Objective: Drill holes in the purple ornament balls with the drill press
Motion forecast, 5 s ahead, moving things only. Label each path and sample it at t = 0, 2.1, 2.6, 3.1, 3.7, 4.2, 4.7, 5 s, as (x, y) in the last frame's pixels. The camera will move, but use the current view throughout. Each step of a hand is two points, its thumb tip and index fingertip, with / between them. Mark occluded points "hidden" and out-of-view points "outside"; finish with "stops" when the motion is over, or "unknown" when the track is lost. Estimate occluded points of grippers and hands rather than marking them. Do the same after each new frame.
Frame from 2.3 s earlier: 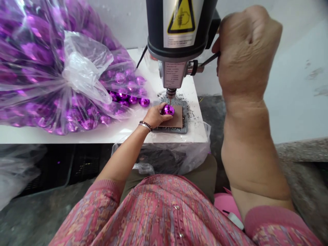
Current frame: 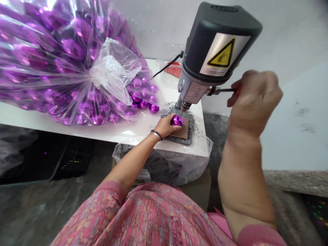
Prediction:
drill press feed lever: (228, 90) hidden hidden (230, 80) (222, 98) (220, 100) (228, 88) (227, 90)
purple ornament ball: (154, 108) (172, 119) (177, 119) (179, 120) (179, 120) (178, 121) (176, 124) (168, 158)
left hand: (180, 127)/(178, 117) (172, 118)/(173, 117) (177, 123)/(175, 120) (181, 126)/(179, 119) (180, 126)/(179, 119) (180, 126)/(179, 119) (179, 130)/(177, 122) (165, 128)/(165, 121)

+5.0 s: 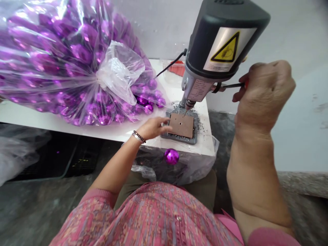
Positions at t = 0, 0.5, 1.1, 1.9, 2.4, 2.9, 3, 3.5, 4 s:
purple ornament ball: (172, 156) (183, 170) hidden hidden hidden hidden hidden hidden hidden
purple ornament ball: (149, 109) (149, 106) (174, 120) (123, 147) (97, 149) (53, 154) stops
purple ornament ball: (161, 103) (161, 103) (161, 103) (161, 103) (161, 103) (161, 103) (161, 103) (161, 104) (163, 124)
left hand: (168, 127)/(169, 120) (150, 112)/(149, 104) (172, 117)/(173, 116) (119, 145)/(126, 140) unknown

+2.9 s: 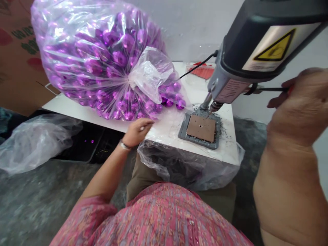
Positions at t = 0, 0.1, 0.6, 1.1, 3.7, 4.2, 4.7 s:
purple ornament ball: (180, 105) (180, 105) (181, 105) (184, 124) (199, 118) (200, 121) (202, 121)
left hand: (150, 122)/(151, 121) (168, 118)/(172, 118) (180, 110)/(182, 100) (183, 120)/(185, 120) (203, 120)/(201, 116) (202, 127)/(202, 116) (204, 128)/(204, 116)
right hand: (327, 71)/(293, 83) (327, 68)/(293, 83) (327, 63)/(285, 84) (327, 62)/(286, 84) unknown

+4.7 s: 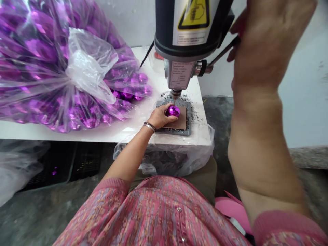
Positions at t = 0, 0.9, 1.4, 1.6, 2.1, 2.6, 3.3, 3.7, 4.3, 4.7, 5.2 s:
drill press feed lever: hidden (212, 80) (212, 78) (221, 62) (221, 61) (220, 63) (219, 64) (220, 63) (220, 65) (213, 76) (211, 80)
purple ornament ball: (173, 111) (175, 112) (175, 112) (171, 114) (159, 168) hidden hidden hidden hidden hidden hidden
purple ornament ball: hidden hidden hidden hidden hidden (135, 92) (160, 112) (166, 112) (174, 112) stops
left hand: (176, 118)/(174, 105) (176, 119)/(175, 107) (177, 118)/(176, 107) (176, 122)/(174, 112) (146, 108)/(150, 106) (140, 100)/(140, 95) (165, 115)/(160, 107) unknown

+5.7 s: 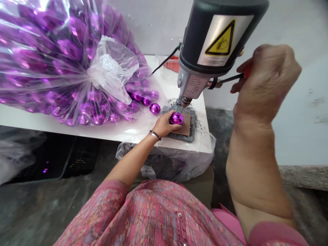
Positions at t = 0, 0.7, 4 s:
drill press feed lever: (231, 79) (231, 81) (234, 69)
purple ornament ball: (177, 119) (172, 162) hidden
purple ornament ball: (155, 109) (157, 108) (179, 117)
left hand: (179, 127)/(179, 115) (154, 105)/(152, 108) (179, 124)/(178, 112)
right hand: (272, 47)/(245, 66) (263, 49)/(248, 71) (266, 17)/(257, 48)

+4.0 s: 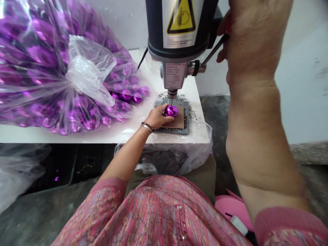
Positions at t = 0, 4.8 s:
drill press feed lever: (214, 50) (210, 66)
left hand: (172, 119)/(171, 106) (161, 172)/(166, 167)
right hand: outside/(234, 20) (241, 22)/(234, 49)

